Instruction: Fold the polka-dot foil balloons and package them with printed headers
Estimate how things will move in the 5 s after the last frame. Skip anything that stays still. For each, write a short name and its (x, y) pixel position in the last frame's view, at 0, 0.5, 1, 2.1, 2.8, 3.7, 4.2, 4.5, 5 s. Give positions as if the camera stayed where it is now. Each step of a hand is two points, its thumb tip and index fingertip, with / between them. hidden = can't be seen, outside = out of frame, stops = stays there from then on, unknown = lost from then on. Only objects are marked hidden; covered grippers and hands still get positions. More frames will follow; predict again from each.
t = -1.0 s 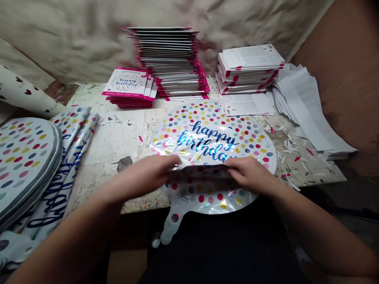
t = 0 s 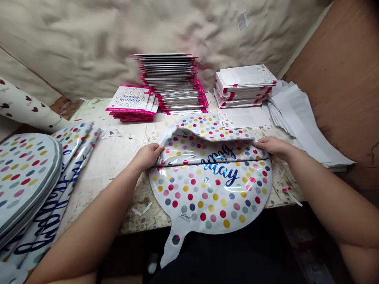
polka-dot happy birthday foil balloon: (210, 142) (204, 142) (203, 143) (199, 137) (201, 141) (200, 145) (203, 144) (187, 143) (171, 142)
left hand: (163, 147)/(161, 154) (194, 179)/(193, 162) (198, 176)/(197, 163) (203, 155)/(209, 141) (215, 189)/(222, 171) (230, 186)/(222, 158) (223, 182)/(211, 157) (225, 189)/(217, 161) (178, 193)/(172, 170)

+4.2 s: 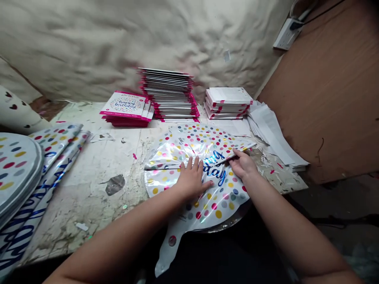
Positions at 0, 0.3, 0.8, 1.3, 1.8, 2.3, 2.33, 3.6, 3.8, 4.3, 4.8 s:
polka-dot happy birthday foil balloon: (197, 148) (183, 147) (168, 145) (171, 145) (243, 106) (199, 181) (199, 181) (203, 181) (202, 183) (202, 182) (212, 154)
left hand: (215, 181)/(204, 160) (217, 187)/(209, 163) (174, 193)/(167, 172) (147, 165)/(153, 164) (184, 190)/(181, 169) (156, 155)/(159, 157) (157, 152)/(158, 154) (201, 158)/(199, 144) (202, 161)/(197, 146) (202, 161)/(196, 146) (210, 161)/(211, 152)
right hand: (230, 146)/(228, 144) (192, 143)/(190, 138) (173, 167)/(168, 164) (168, 174)/(167, 161) (254, 114)/(253, 117) (222, 190)/(210, 188) (222, 190)/(210, 188) (231, 190)/(217, 175) (237, 169)/(234, 153) (233, 165)/(226, 166) (229, 151)/(220, 148)

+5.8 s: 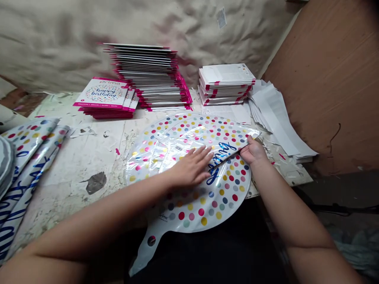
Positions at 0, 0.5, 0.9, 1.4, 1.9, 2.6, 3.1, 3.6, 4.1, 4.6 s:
polka-dot happy birthday foil balloon: (198, 154) (196, 157) (196, 148) (186, 158) (186, 161) (181, 180) (183, 168) (176, 169) (179, 171) (199, 178)
left hand: (207, 175)/(211, 155) (201, 183)/(206, 173) (223, 188)/(225, 165) (172, 221)/(182, 201) (169, 201)/(173, 200) (199, 171)/(210, 158) (207, 173)/(211, 157) (185, 196)/(186, 173) (194, 208)/(191, 179) (183, 191)/(195, 176)
right hand: (249, 136)/(244, 131) (247, 136)/(242, 131) (230, 135)/(223, 125) (191, 185)/(178, 176) (185, 202)/(174, 180) (215, 189)/(203, 186) (218, 176)/(214, 181) (210, 156)/(214, 164) (207, 177)/(201, 162) (220, 185)/(225, 156)

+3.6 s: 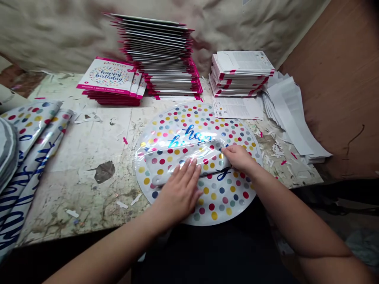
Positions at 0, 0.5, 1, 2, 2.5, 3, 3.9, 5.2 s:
polka-dot happy birthday foil balloon: (187, 162) (189, 164) (210, 172) (219, 185) (217, 158) (217, 158) (219, 159) (251, 225)
white and pink printed card sleeve: (238, 108) (238, 108) (238, 108) (238, 108) (238, 108) (238, 108) (240, 107) (211, 160)
left hand: (197, 190)/(198, 167) (204, 202)/(201, 173) (193, 184)/(206, 170) (200, 189)/(210, 185) (204, 164)/(203, 170) (208, 172)/(209, 162) (212, 168)/(215, 153) (222, 218)/(237, 225)
right hand: (222, 150)/(225, 159) (219, 172)/(212, 156) (232, 181)/(241, 151) (235, 179)/(225, 164) (228, 166)/(231, 172) (226, 157)/(225, 159) (231, 127)/(224, 108) (227, 178)/(219, 193)

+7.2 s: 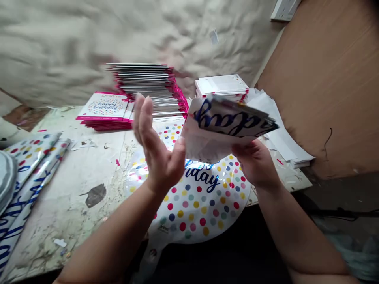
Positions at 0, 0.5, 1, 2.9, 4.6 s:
polka-dot happy birthday foil balloon: (234, 118) (197, 139) (194, 138) (188, 158) hidden
white and pink printed card sleeve: (213, 138) (196, 145) (194, 142) (190, 152) (205, 186)
left hand: (191, 144)/(179, 115) (185, 150)/(162, 118) (186, 158)/(169, 125) (191, 175)/(179, 147) (195, 223)/(203, 242)
right hand: (227, 149)/(225, 139) (209, 152)/(212, 132) (203, 160)/(206, 144) (201, 166)/(202, 149) (251, 180)/(260, 186)

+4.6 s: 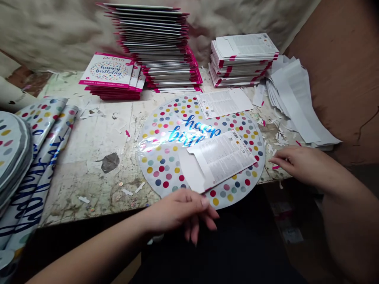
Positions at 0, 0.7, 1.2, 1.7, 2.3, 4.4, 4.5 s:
white and pink printed card sleeve: (220, 159) (207, 149) (207, 145) (202, 145) (204, 145) hidden (116, 75)
left hand: (209, 193)/(216, 209) (204, 189)/(204, 177) (183, 167)/(190, 164) (195, 164)/(197, 166) (192, 161)/(195, 170) unknown
right hand: (268, 158)/(276, 164) (216, 185)/(212, 178) (224, 176)/(209, 164) (216, 174)/(207, 165) (208, 160)/(208, 166) (198, 136)/(194, 138) (198, 136)/(194, 138)

